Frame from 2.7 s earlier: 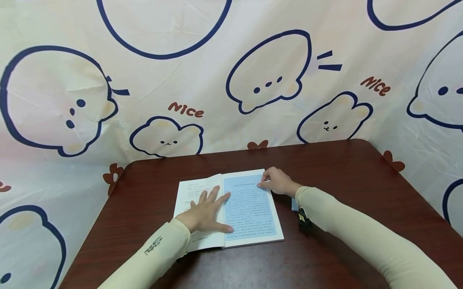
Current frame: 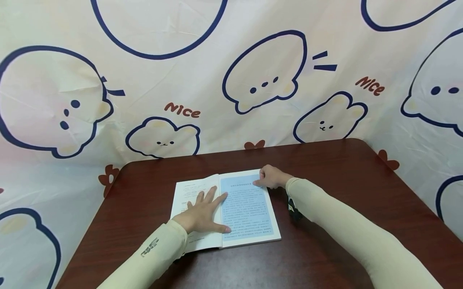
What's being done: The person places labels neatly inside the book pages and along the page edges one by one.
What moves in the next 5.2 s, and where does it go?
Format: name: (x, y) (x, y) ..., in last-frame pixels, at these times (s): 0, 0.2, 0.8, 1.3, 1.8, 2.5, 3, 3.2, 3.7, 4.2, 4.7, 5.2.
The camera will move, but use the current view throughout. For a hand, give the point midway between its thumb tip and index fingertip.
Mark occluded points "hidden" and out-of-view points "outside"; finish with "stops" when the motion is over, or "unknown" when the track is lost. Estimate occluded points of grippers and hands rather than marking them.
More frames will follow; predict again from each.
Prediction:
right hand: (254, 184) (255, 183) (258, 182) (259, 182) (258, 184) (256, 183) (255, 182) (256, 180) (259, 182) (262, 180) (267, 174) (274, 176)

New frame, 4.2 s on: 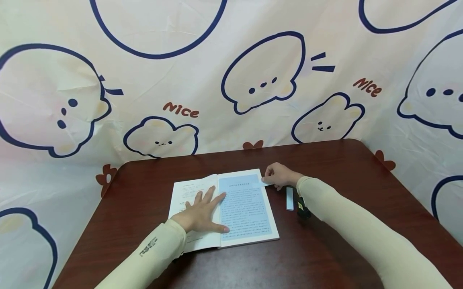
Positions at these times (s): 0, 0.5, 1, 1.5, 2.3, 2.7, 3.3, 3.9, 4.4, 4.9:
right hand: (260, 180) (265, 174) (272, 176) (281, 186) (287, 197) (286, 201) (284, 201) (286, 203) (286, 200) (284, 194)

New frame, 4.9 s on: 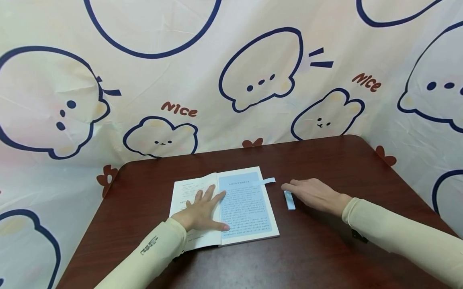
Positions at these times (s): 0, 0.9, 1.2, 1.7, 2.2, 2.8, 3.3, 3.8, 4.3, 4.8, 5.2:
light blue sticky label: hidden hidden (289, 189) (292, 188) (293, 187) (294, 184) stops
right hand: (284, 192) (280, 193) (279, 191) (281, 189) (281, 188) (282, 188) (282, 187) (282, 188) (283, 186) (281, 183) (282, 188)

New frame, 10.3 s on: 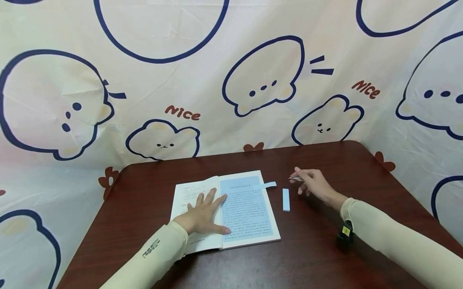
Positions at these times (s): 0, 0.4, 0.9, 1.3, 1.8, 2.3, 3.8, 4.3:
light blue sticky label: (297, 178) (295, 179) (294, 177) (294, 178) (294, 182) (294, 183) (288, 188) (285, 190)
right hand: (288, 173) (288, 175) (290, 176) (289, 181) (290, 182) (288, 184) (280, 192) (278, 194)

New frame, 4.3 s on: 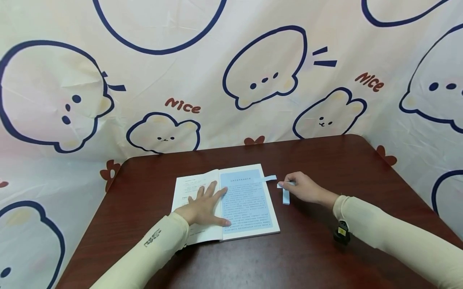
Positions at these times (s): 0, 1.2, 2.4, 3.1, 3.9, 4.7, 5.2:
light blue sticky label: (285, 185) (279, 193) (269, 197) (269, 198) (267, 198) (267, 198) (263, 199)
right hand: (278, 188) (273, 196) (261, 202) stops

